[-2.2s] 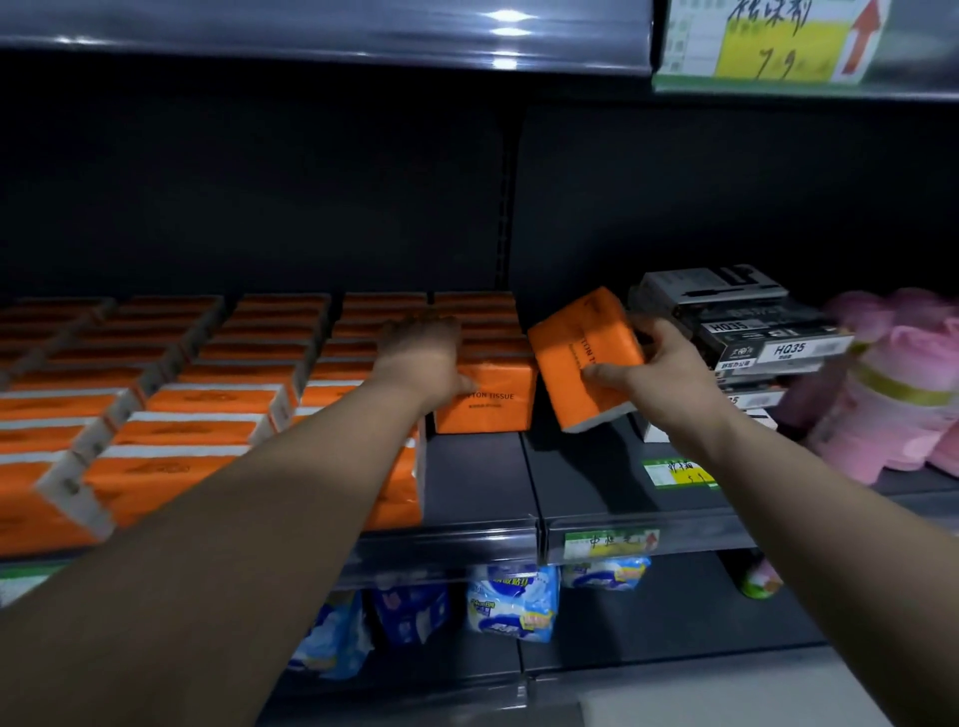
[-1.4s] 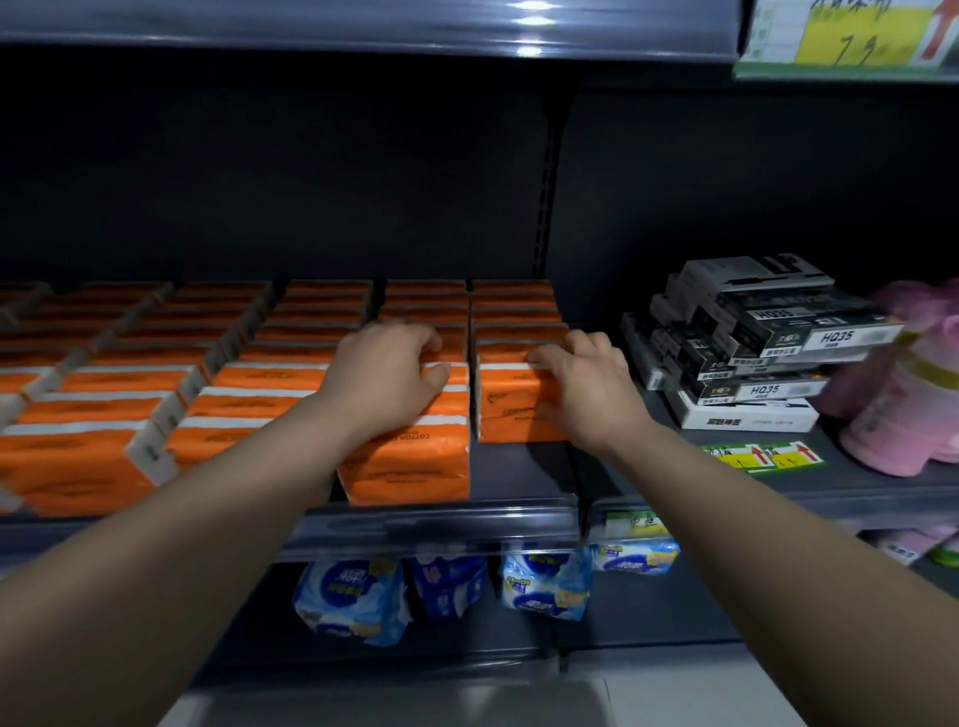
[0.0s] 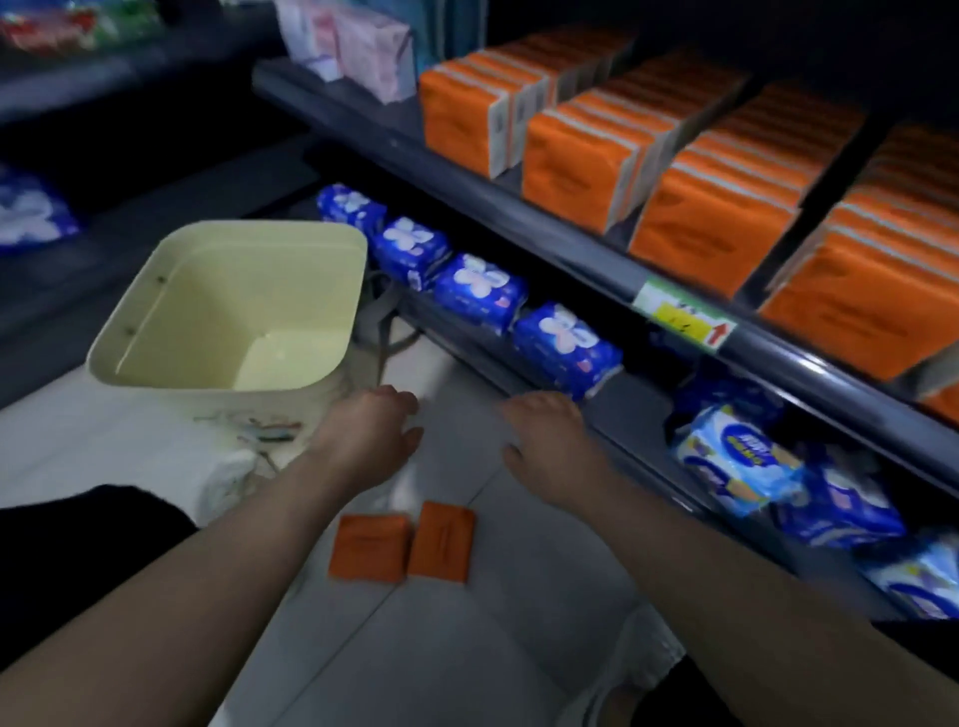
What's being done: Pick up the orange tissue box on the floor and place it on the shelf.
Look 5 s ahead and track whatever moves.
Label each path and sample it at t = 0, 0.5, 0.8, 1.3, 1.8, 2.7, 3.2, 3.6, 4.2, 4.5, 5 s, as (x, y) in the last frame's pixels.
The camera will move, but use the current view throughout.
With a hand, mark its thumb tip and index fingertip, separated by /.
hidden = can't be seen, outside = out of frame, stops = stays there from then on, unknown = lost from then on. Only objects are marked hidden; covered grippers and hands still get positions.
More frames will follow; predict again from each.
orange tissue pack: (370, 547) (370, 547) (384, 546) (374, 509) (368, 477) (461, 406) (685, 360) outside outside outside outside
orange tissue pack: (442, 541) (442, 541) (442, 541) (443, 541) (439, 549) (557, 429) (818, 399) outside outside outside outside
left hand: (424, 423)/(420, 401) (374, 527)/(373, 498) (380, 547)/(379, 512) (375, 520)/(353, 506) (364, 493)/(347, 474) (450, 422)/(438, 396) (665, 366)/(640, 310) outside/(943, 257) outside outside outside
right hand: (507, 445)/(497, 410) (464, 494)/(455, 464) (468, 506)/(458, 482) (466, 520)/(469, 490) (432, 558)/(463, 512) (552, 440)/(584, 423) (831, 405)/(887, 368) outside outside outside outside

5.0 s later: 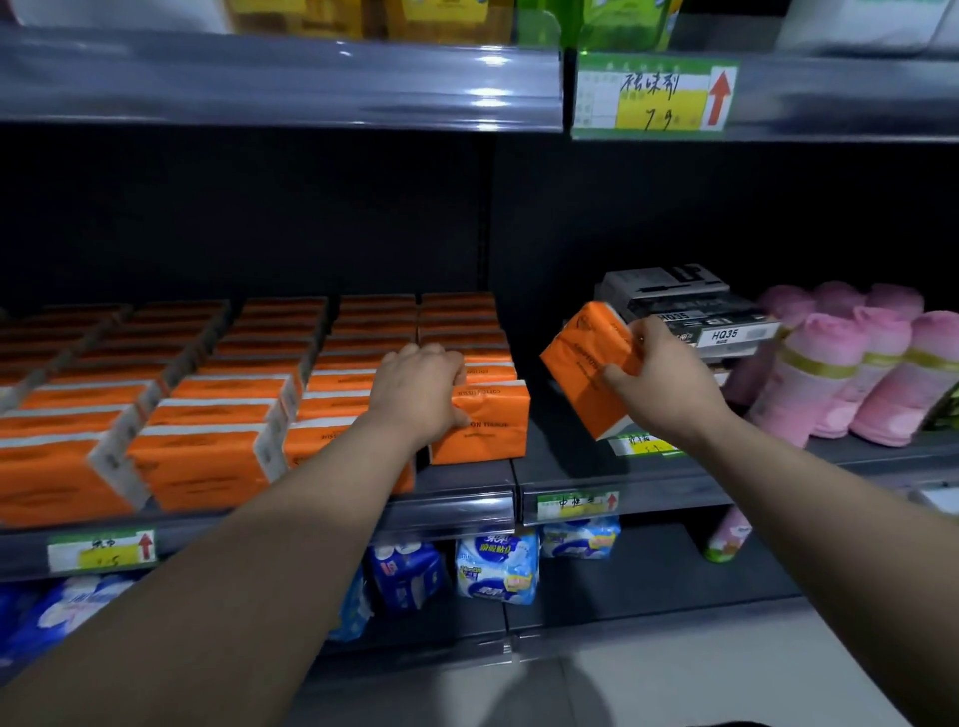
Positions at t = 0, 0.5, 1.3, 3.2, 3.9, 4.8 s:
orange tissue pack: (482, 423) (455, 402) stops
orange tissue pack: (593, 369) (526, 411) (465, 447) (473, 438) stops
left hand: (475, 413)/(461, 377) (424, 405)/(420, 365) (375, 401)/(364, 377) (401, 335)/(401, 321) (420, 340)/(427, 335) (376, 371)/(385, 361)
right hand: (605, 361)/(623, 338) (545, 414)/(537, 375) (468, 456)/(480, 398) (498, 351)/(493, 336) (492, 345)/(487, 344) (471, 353)/(473, 349)

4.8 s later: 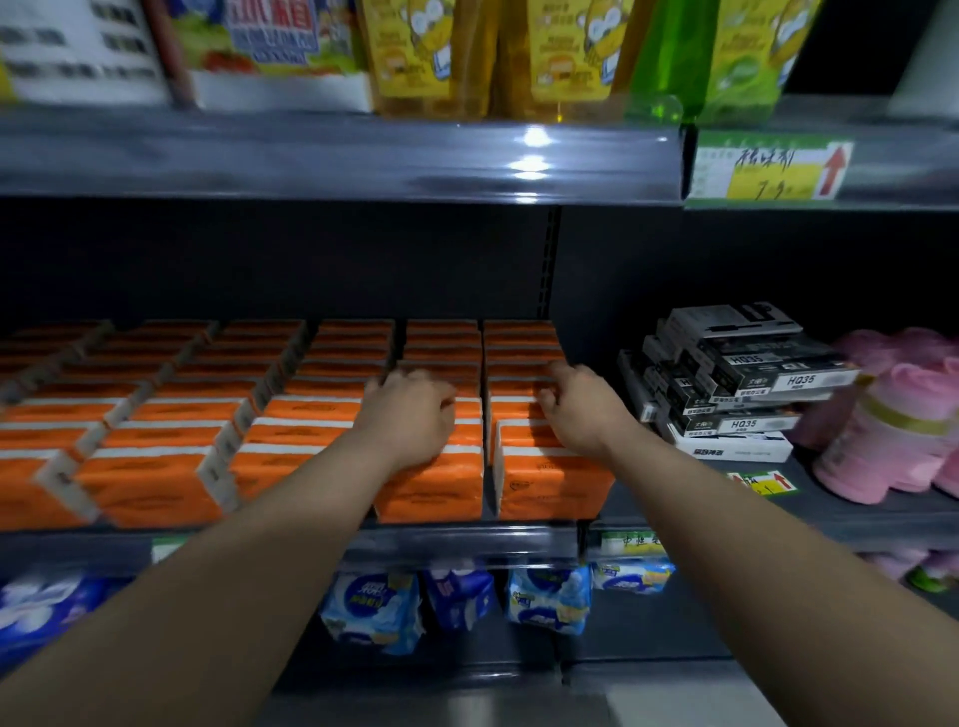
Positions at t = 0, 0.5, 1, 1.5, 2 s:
left hand: (452, 402)/(458, 391) (312, 462)/(314, 452) (286, 476)/(291, 418) (286, 465)/(286, 416) (202, 435)/(203, 433)
right hand: (543, 388)/(542, 382) (462, 418)/(477, 405) (402, 416)/(410, 406) (362, 411)/(353, 392) (339, 417)/(347, 398)

